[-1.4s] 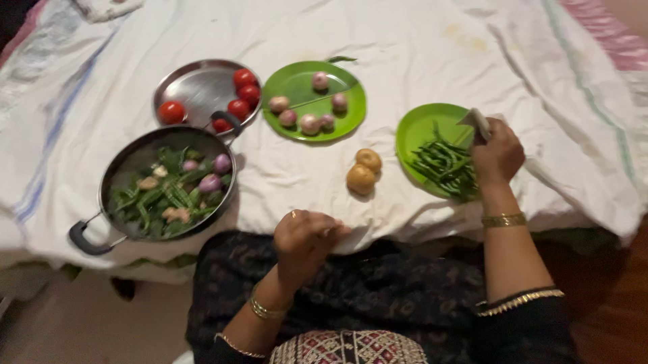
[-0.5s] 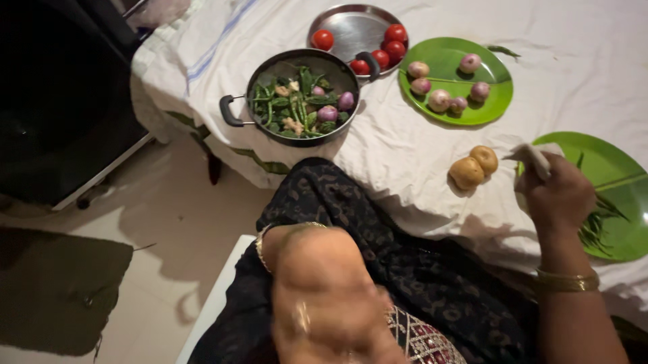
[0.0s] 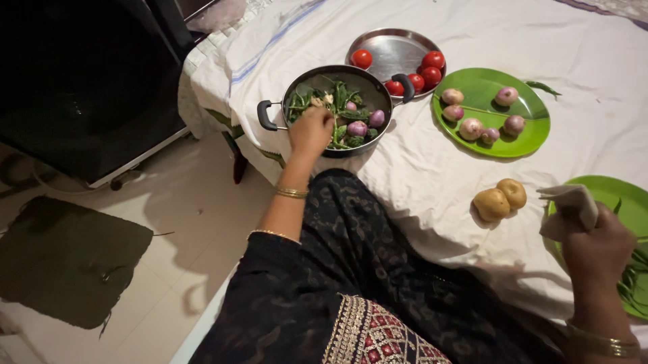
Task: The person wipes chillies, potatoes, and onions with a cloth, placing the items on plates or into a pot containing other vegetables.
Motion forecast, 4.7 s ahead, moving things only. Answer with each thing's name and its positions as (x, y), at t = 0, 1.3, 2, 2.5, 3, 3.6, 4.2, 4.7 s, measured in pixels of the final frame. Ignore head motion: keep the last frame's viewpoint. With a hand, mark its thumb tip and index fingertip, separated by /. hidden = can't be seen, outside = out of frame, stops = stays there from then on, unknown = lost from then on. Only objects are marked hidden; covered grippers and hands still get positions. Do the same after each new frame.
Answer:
small white wiping cloth: (569, 206) (511, 203) (479, 223) (546, 211) (484, 228) (490, 223) (516, 218) (477, 199)
long green chilli: hidden (491, 174) (485, 207) (491, 213) (482, 212) (491, 208) (487, 212) (486, 203)
left hand: (331, 117)/(328, 114) (463, 190)/(466, 188) (458, 227)/(469, 217) (472, 223)/(468, 218) (457, 221)/(464, 212) (468, 224)/(459, 220) (471, 212)/(469, 215) (456, 208)/(462, 205)
right hand: (569, 215)/(576, 212) (542, 216)/(522, 201) (480, 220)/(478, 208) (559, 207)/(538, 207) (484, 226)/(482, 217) (495, 216)/(489, 211) (525, 217)/(519, 217) (472, 228)/(462, 199)

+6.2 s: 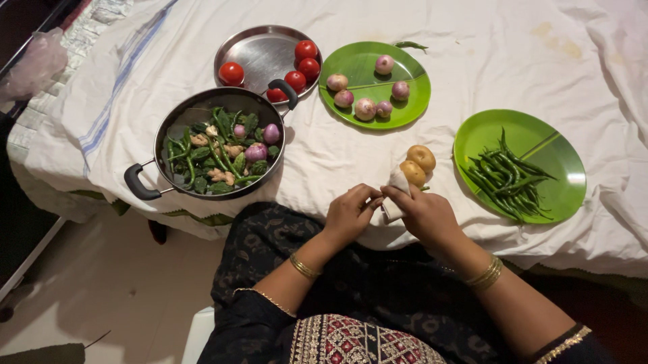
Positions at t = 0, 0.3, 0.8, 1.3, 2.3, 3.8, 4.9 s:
small white wiping cloth: (395, 194) (409, 187) (394, 187) (400, 200) (399, 205) (395, 195) (394, 200)
long green chilli: hidden (384, 185) (385, 191) (387, 198) hidden hidden hidden
left hand: (382, 200)/(378, 197) (366, 184)/(362, 183) (380, 201)/(376, 198) (377, 196)/(373, 194) (384, 206)/(387, 198) (377, 207)/(379, 189) (379, 211)/(384, 196)
right hand: (404, 207)/(385, 188) (419, 200)/(402, 181) (406, 206)/(384, 188) (403, 215)/(394, 194) (403, 217)/(398, 199) (410, 208)/(395, 178) (419, 215)/(394, 186)

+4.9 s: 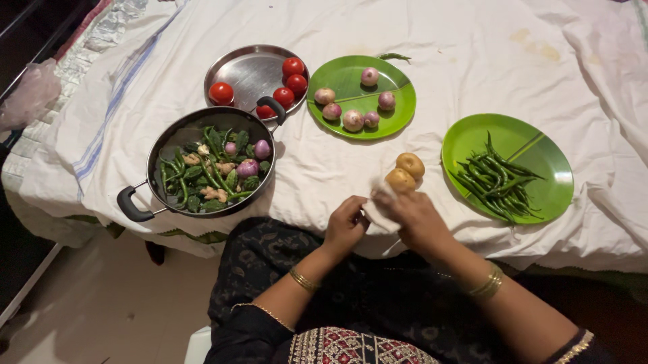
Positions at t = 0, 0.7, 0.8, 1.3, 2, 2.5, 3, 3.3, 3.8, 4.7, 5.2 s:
small white wiping cloth: (379, 205) (386, 212) (391, 211) (395, 204) (387, 224) (393, 219) (384, 214) (385, 214) (397, 195) (396, 200) (380, 214)
long green chilli: hidden (365, 201) (368, 197) (387, 194) (371, 209) (354, 192) (359, 196) (362, 199) (369, 192) (347, 173) (355, 168)
left hand: (366, 216)/(370, 202) (362, 203)/(356, 200) (354, 196)/(348, 193) (368, 206)/(365, 203) (379, 216)/(375, 208) (340, 188)/(343, 185) (374, 214)/(377, 204) (362, 200)/(370, 198) (361, 195)/(362, 188) (327, 177)/(329, 173) (366, 215)/(374, 209)
right hand: (405, 219)/(378, 192) (390, 220)/(384, 202) (394, 220)/(389, 200) (385, 212)/(380, 206) (390, 230)/(374, 207) (398, 230)/(384, 213) (393, 227)/(381, 193) (396, 225)/(385, 199) (403, 212)/(402, 175) (404, 213)/(397, 191) (394, 227)/(378, 198)

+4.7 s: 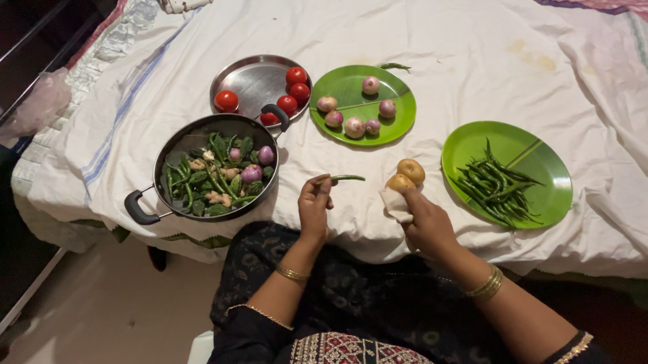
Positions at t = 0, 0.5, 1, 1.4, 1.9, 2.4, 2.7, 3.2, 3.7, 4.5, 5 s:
small white wiping cloth: (396, 204) (380, 217) (417, 190) (493, 160) (412, 184) (424, 170) (454, 175) (401, 181) (426, 186) stops
long green chilli: (347, 178) (355, 173) (364, 167) (370, 133) (432, 169) (409, 180) (418, 174) (434, 170) (410, 182) hidden hidden
left hand: (328, 181)/(330, 177) (366, 219)/(374, 213) (346, 174)/(348, 169) (364, 149)/(361, 140) (396, 193)/(394, 185) (390, 189)/(393, 183) (386, 188)/(389, 179) (389, 190)/(390, 184) (397, 183)/(393, 167) (408, 198)/(414, 190) (408, 199)/(413, 190)
right hand: (403, 217)/(397, 195) (393, 230)/(378, 202) (427, 201)/(419, 184) (523, 151)/(502, 130) (409, 182)/(408, 173) (420, 169)/(421, 162) (454, 156)/(451, 155) (402, 179)/(401, 169) (430, 171)/(425, 170) (426, 173)/(426, 166) (423, 176)/(420, 164)

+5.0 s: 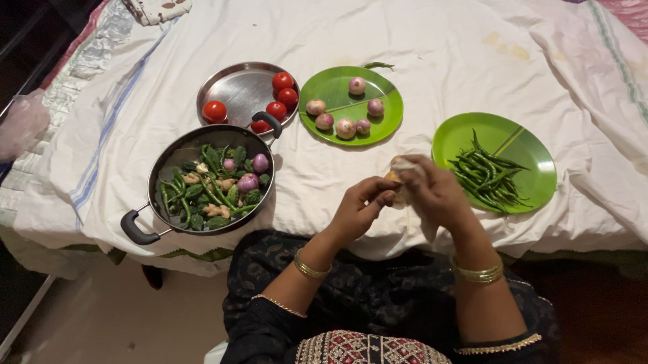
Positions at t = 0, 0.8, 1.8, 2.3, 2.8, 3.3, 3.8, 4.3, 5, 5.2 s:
small white wiping cloth: (411, 184) (401, 179) (389, 177) (405, 171) (413, 170) (422, 168) (422, 171) (398, 197) (399, 193) (387, 185)
long green chilli: hidden (418, 163) (412, 164) (390, 178) (394, 178) (400, 177) (402, 179) (386, 185) (392, 185) (407, 166)
left hand: (391, 197)/(396, 187) (386, 190)/(392, 187) (379, 184)/(389, 183) (379, 182)/(390, 184) (380, 185)/(391, 185) (382, 186)/(393, 185) (385, 189)/(395, 187) (378, 187)/(387, 184) (386, 193)/(395, 186) (382, 188)/(391, 187)
right hand: (403, 173)/(400, 161) (393, 178)/(389, 165) (378, 180)/(391, 167) (395, 169)/(401, 162) (404, 162)/(410, 153) (416, 155)/(416, 143) (420, 156)/(415, 143) (387, 175)/(386, 152) (398, 171)/(393, 165) (379, 184)/(377, 170)

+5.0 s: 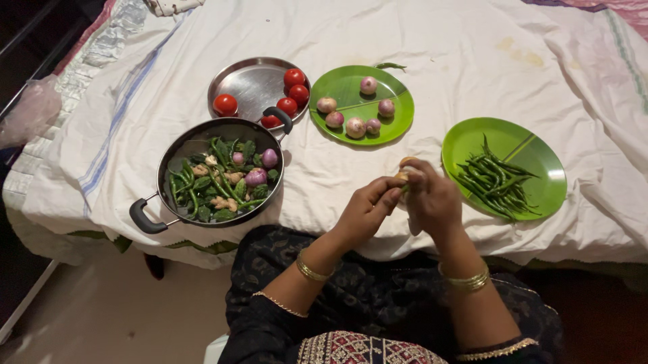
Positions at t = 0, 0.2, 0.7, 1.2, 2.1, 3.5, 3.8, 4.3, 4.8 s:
small white wiping cloth: (411, 194) (399, 185) (403, 184) (423, 181) (454, 184) (504, 177) (517, 175) (438, 233) (449, 202)
long green chilli: (404, 185) (419, 167) (422, 165) (410, 189) (410, 172) hidden hidden hidden hidden
left hand: (397, 193)/(406, 187) (394, 188)/(402, 187) (396, 192)/(406, 187) (402, 198)/(412, 188) (387, 185)/(397, 179) (375, 185)/(380, 177) (376, 183)/(380, 176) (410, 240)/(415, 182) (379, 188)/(384, 196)
right hand: (412, 171)/(405, 166) (392, 184)/(390, 169) (399, 179)/(399, 170) (420, 166)/(420, 164) (449, 170)/(442, 157) (503, 170)/(505, 160) (521, 165)/(523, 153) (423, 218)/(414, 213) (445, 184)/(437, 176)

